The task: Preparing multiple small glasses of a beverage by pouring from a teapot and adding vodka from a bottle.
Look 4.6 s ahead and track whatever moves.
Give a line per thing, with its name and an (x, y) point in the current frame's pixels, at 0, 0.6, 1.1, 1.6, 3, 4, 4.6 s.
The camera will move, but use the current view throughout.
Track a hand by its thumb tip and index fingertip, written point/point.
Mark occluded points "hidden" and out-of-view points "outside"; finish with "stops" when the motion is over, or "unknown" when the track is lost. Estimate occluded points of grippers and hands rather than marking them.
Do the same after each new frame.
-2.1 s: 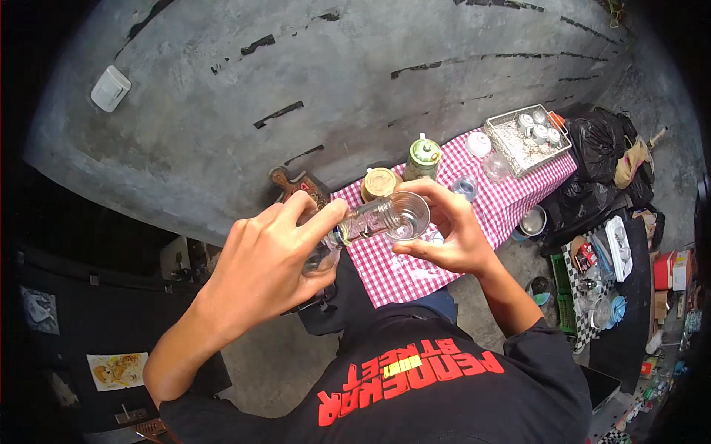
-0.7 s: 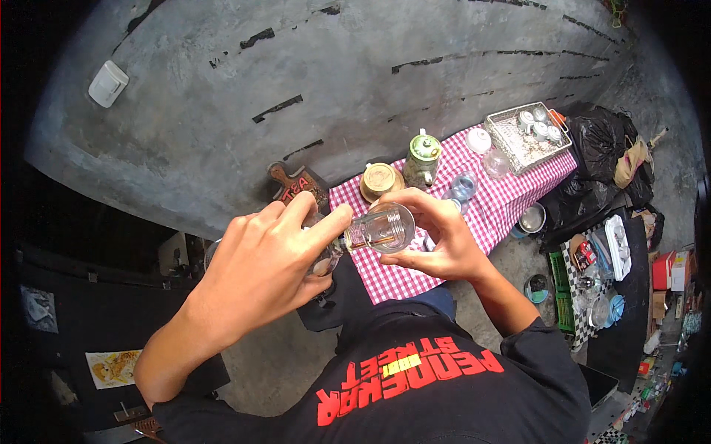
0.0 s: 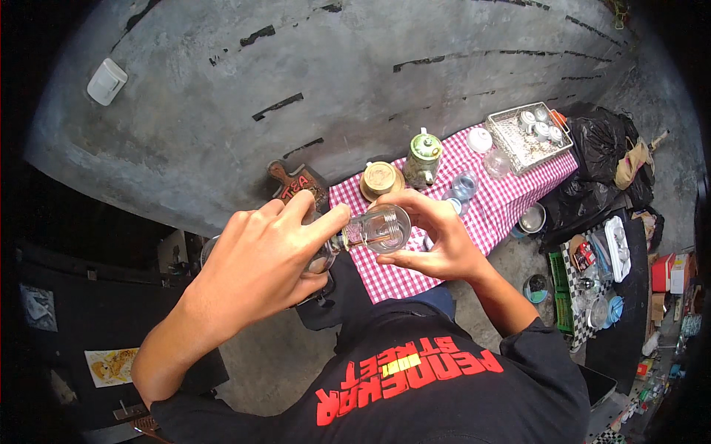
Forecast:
clear glass vodka bottle: (320, 245) (322, 245) (322, 246) (320, 246) (319, 248) (341, 256) (347, 243)
small clear shot glass: (388, 229) (387, 229) (386, 231) (384, 232) (385, 233) (410, 231) (456, 230)
left hand: (313, 272)/(336, 211) (312, 272)/(339, 209) (313, 270)/(342, 211) (310, 274)/(339, 212) (308, 278)/(339, 214) (351, 272)/(363, 224) (366, 238)/(345, 227)

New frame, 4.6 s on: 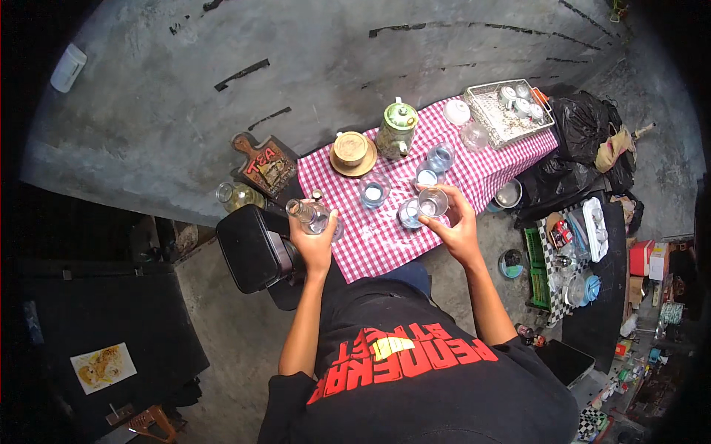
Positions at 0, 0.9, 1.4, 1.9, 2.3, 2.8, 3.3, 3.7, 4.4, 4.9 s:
clear glass vodka bottle: (313, 219) (349, 228) (352, 235) (355, 236) (350, 238) (347, 236) (356, 217) (356, 199) (360, 214) (370, 218)
small clear shot glass: (431, 204) (420, 202) (399, 178) (389, 177) (385, 174) (405, 183) (422, 184) (423, 176) (417, 187) (425, 188)
left hand: (334, 213)/(311, 201) (362, 225)/(348, 217) (364, 233)/(351, 223) (366, 234)/(353, 224) (363, 236)/(350, 226) (360, 236)/(347, 226) (371, 222)/(359, 208) (370, 215)/(357, 173) (361, 234)/(346, 185) (363, 236)/(359, 184)
right hand: (419, 222)/(430, 189) (412, 212)/(420, 193) (394, 192)/(398, 167) (392, 188)/(388, 166) (385, 187)/(381, 170) (395, 193)/(403, 172) (414, 195)/(420, 172) (415, 195)/(415, 162) (410, 219)/(405, 161) (421, 221)/(413, 165)

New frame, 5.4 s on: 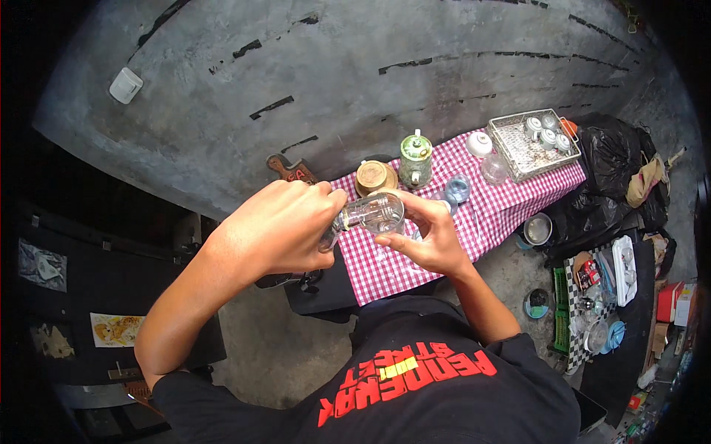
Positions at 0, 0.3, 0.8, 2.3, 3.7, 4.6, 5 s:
clear glass vodka bottle: (329, 232) (326, 235) (327, 237) (325, 234) (337, 234) (348, 236) (353, 240)
small clear shot glass: (382, 214) (379, 217) (380, 221) (377, 217) (388, 219) (431, 211) (439, 238)
left hand: (321, 252)/(321, 207) (318, 257)/(316, 211) (318, 258)/(314, 216) (314, 255)/(309, 213) (322, 251)/(323, 212) (365, 239)/(354, 222) (366, 237)/(354, 230)
right hand: (375, 242)/(377, 193) (372, 246)/(375, 196) (373, 247)/(375, 199) (370, 245)/(373, 196) (381, 247)/(385, 199) (423, 231)/(424, 195) (433, 252)/(438, 227)

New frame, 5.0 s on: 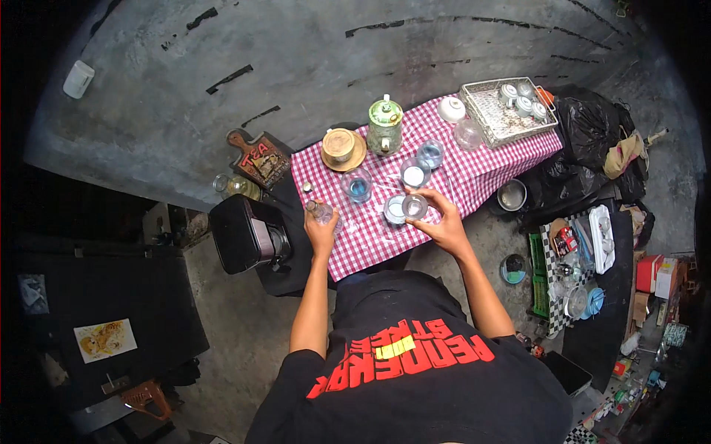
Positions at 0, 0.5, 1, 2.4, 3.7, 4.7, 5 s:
clear glass vodka bottle: (322, 213) (326, 214) (329, 219) (329, 221) (329, 221) (331, 172) (332, 176)
small clear shot glass: (414, 208) (416, 206) (413, 202) (427, 209) (424, 206) (392, 174) (379, 170)
left hand: (336, 210)/(323, 203) (335, 208)/(323, 204) (339, 214)/(327, 209) (342, 219)/(326, 209) (341, 220)/(326, 210) (342, 187)/(335, 143) (344, 194)/(335, 161)
right hand: (409, 222)/(413, 195) (414, 215)/(417, 194) (413, 213)/(412, 193) (412, 214)/(424, 199) (411, 212)/(423, 196) (381, 190)/(390, 156) (370, 191)/(379, 150)

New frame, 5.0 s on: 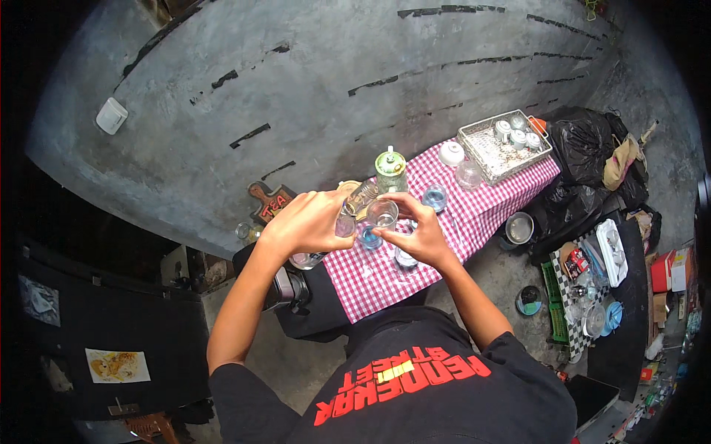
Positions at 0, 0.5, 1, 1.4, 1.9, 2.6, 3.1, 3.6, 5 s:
clear glass vodka bottle: (342, 222) (343, 229) (345, 230) (344, 228) (345, 231) (345, 234) (341, 236) stops
small clear shot glass: (382, 215) (376, 223) (378, 224) (383, 220) (387, 222) (387, 225) (383, 227) stops
left hand: (353, 237)/(344, 209) (346, 243)/(340, 209) (344, 245)/(342, 207) (339, 246)/(338, 208) (337, 244)/(337, 209) (332, 252)/(333, 218) stops
right hand: (375, 234)/(381, 197) (369, 240)/(377, 207) (371, 241)/(377, 208) (378, 238)/(383, 202) (382, 241)/(385, 204) (382, 247)/(385, 208) (379, 247)/(382, 209) stops

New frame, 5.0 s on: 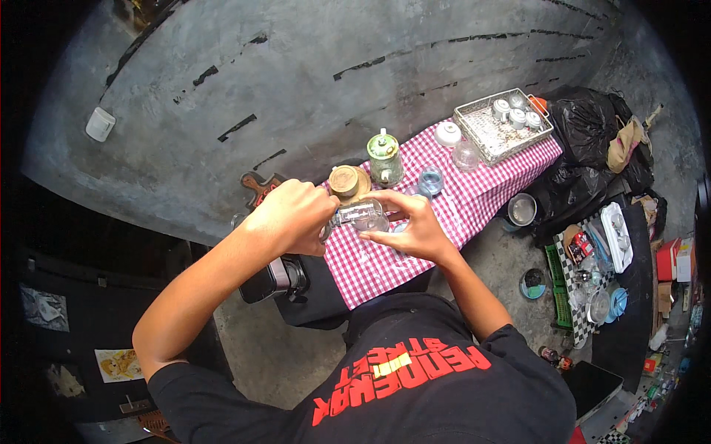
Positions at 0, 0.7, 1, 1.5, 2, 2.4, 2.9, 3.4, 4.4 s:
clear glass vodka bottle: (325, 226) (328, 225) (329, 225) (329, 231) (349, 241) (351, 253) (362, 259) (368, 264) (369, 266)
small clear shot glass: (370, 219) (373, 217) (374, 218) (374, 222) (397, 227) (432, 221) (438, 218) (443, 182) (441, 173)
left hand: (312, 242)/(316, 210) (314, 243)/(320, 209) (316, 244)/(319, 211) (320, 248)/(322, 215) (358, 257)/(352, 225) (364, 258)/(352, 246) (376, 259)/(364, 248) (381, 266)/(369, 253) (381, 269)/(370, 254)
right hand: (364, 237)/(365, 198) (367, 237)/(369, 199) (367, 237)/(369, 200) (369, 241)/(369, 202) (390, 246)/(394, 214) (422, 233)/(431, 213) (429, 225)/(443, 210) (434, 189)/(448, 176) (436, 176)/(445, 165)

